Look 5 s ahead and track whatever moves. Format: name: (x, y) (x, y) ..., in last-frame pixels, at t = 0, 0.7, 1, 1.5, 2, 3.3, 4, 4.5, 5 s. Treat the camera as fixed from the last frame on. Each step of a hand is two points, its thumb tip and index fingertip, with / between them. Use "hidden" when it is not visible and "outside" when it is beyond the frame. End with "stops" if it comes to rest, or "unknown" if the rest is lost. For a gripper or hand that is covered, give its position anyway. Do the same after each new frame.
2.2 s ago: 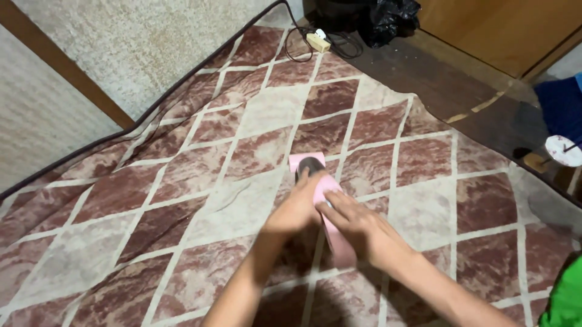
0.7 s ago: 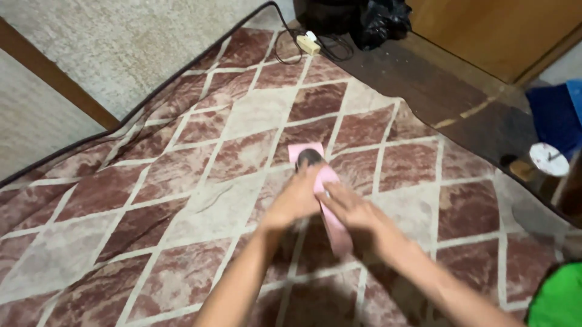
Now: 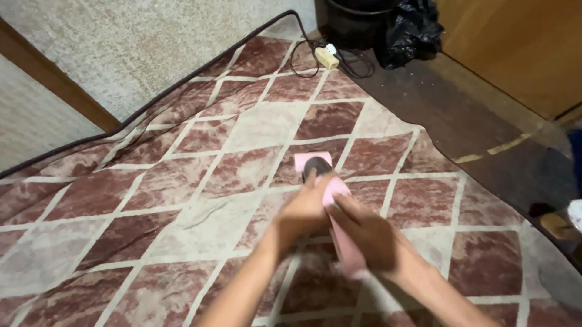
pink handheld vacuum cleaner: (336, 204) (343, 156) (361, 170) (366, 156) (359, 132) (334, 150) (308, 178) (295, 188) (278, 207)
left hand: (334, 214)/(332, 171) (346, 167)/(337, 133) (353, 183)/(349, 145) (357, 176)/(369, 155) (356, 140)/(358, 110) (334, 161)/(319, 126) (312, 191)/(281, 166) (301, 197)/(268, 180) (284, 220)/(247, 201)
right hand: (351, 235)/(330, 206) (363, 178)/(343, 156) (376, 186)/(356, 165) (377, 176)/(359, 155) (372, 145)/(354, 126) (360, 168)/(337, 150) (345, 198)/(317, 187) (327, 202)/(304, 199) (313, 211)/(290, 216)

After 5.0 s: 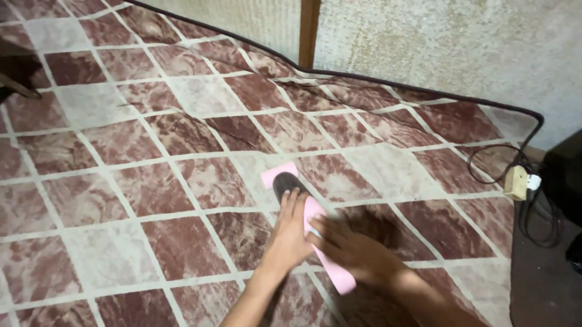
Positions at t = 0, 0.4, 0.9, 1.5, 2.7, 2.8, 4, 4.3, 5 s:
pink handheld vacuum cleaner: (313, 221) (301, 233) (281, 216) (279, 204) (293, 230) (292, 232) (310, 276) (349, 280) (381, 277)
left hand: (307, 233)/(301, 193) (301, 245)/(288, 203) (275, 228)/(267, 189) (280, 221)/(264, 182) (300, 238)/(262, 219) (294, 233)/(257, 216) (314, 275)/(274, 262) (357, 281)/(315, 269) (381, 277)/(340, 273)
right hand: (331, 253)/(310, 236) (316, 262)/(294, 245) (302, 248)/(278, 227) (311, 234)/(285, 216) (330, 230)/(307, 244) (329, 230)/(307, 244) (347, 264)/(320, 288) (384, 267)/(360, 291) (418, 257)/(404, 290)

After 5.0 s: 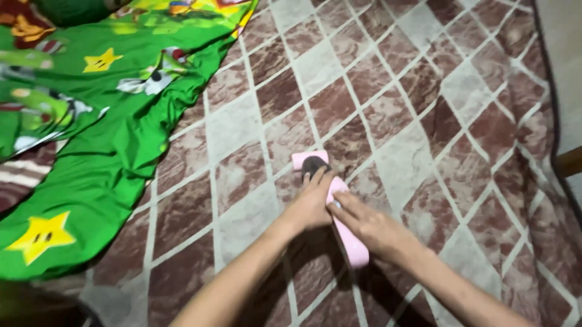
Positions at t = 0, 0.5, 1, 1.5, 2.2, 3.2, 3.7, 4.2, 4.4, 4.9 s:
pink handheld vacuum cleaner: (336, 200) (328, 222) (319, 236) (296, 251) (255, 213) (228, 204) (272, 223) (317, 253) (323, 208) (355, 224)
left hand: (335, 213)/(333, 171) (328, 235)/(324, 190) (316, 250)/(315, 201) (296, 270)/(288, 218) (259, 226)/(244, 182) (230, 217)/(217, 173) (271, 239)/(266, 190) (315, 265)/(317, 209) (325, 220)/(325, 173) (355, 235)/(357, 190)
right hand: (361, 230)/(330, 203) (360, 256)/(324, 225) (340, 272)/(312, 244) (319, 286)/(289, 256) (277, 240)/(248, 218) (249, 227)/(218, 206) (292, 265)/(262, 232) (335, 286)/(310, 251) (337, 239)/(314, 205) (371, 256)/(350, 223)

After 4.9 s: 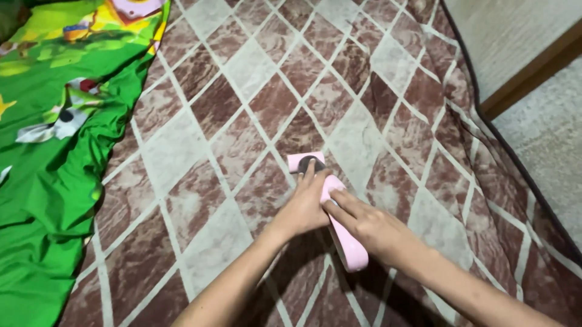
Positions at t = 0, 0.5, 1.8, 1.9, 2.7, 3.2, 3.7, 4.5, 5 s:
pink handheld vacuum cleaner: (333, 202) (372, 214) (418, 261) (419, 259) (417, 226) (418, 224) (414, 223) (405, 246) (378, 273)
left hand: (334, 212)/(328, 170) (372, 228)/(370, 181) (417, 273)/(423, 221) (422, 271)/(429, 218) (416, 236)/(425, 194) (413, 235)/(427, 191) (414, 238)/(425, 197) (401, 258)/(408, 207) (378, 288)/(377, 235)
right hand: (353, 227)/(328, 201) (392, 241)/(369, 216) (424, 314)/(419, 251) (436, 305)/(420, 248) (434, 255)/(415, 222) (434, 258)/(417, 217) (417, 261)/(413, 219) (426, 288)/(398, 238) (391, 317)/(376, 280)

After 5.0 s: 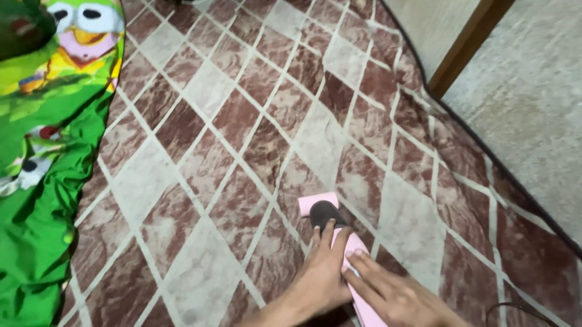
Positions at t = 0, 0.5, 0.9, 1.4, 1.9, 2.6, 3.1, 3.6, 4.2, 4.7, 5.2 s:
pink handheld vacuum cleaner: (353, 260) (344, 262) (327, 210) (350, 286) (324, 224) (306, 203) (324, 242) (309, 224) (281, 203) (259, 185) (217, 170)
left hand: (356, 275)/(347, 223) (345, 286)/(336, 231) (327, 222)/(323, 182) (348, 318)/(345, 261) (326, 236)/(318, 192) (308, 217)/(303, 175) (322, 258)/(317, 207) (310, 236)/(303, 192) (283, 215)/(274, 175) (263, 196)/(252, 160) (225, 184)/(214, 149)
right hand: (372, 301)/(350, 266) (371, 295)/(341, 274) (352, 232)/(321, 209) (368, 326)/(355, 309) (350, 244)/(312, 226) (327, 221)/(296, 201) (347, 274)/(318, 248) (329, 249)/(300, 225) (310, 223)/(272, 204) (275, 204)/(250, 187) (234, 185)/(208, 170)

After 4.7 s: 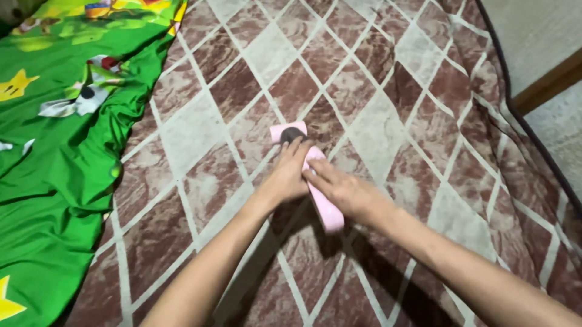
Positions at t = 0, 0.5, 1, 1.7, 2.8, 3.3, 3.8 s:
pink handheld vacuum cleaner: (314, 169) (274, 145) (231, 140) (242, 149) (196, 126) (188, 128) (185, 133)
left hand: (313, 181)/(310, 141) (277, 161)/(273, 122) (232, 155)/(227, 119) (244, 167)/(237, 126) (200, 140)/(185, 105) (190, 135)/(173, 103) (190, 143)/(172, 109)
right hand: (329, 193)/(307, 170) (288, 164)/(266, 143) (243, 161)/(219, 139) (262, 170)/(232, 151) (216, 140)/(185, 124) (213, 138)/(176, 122) (207, 141)/(171, 128)

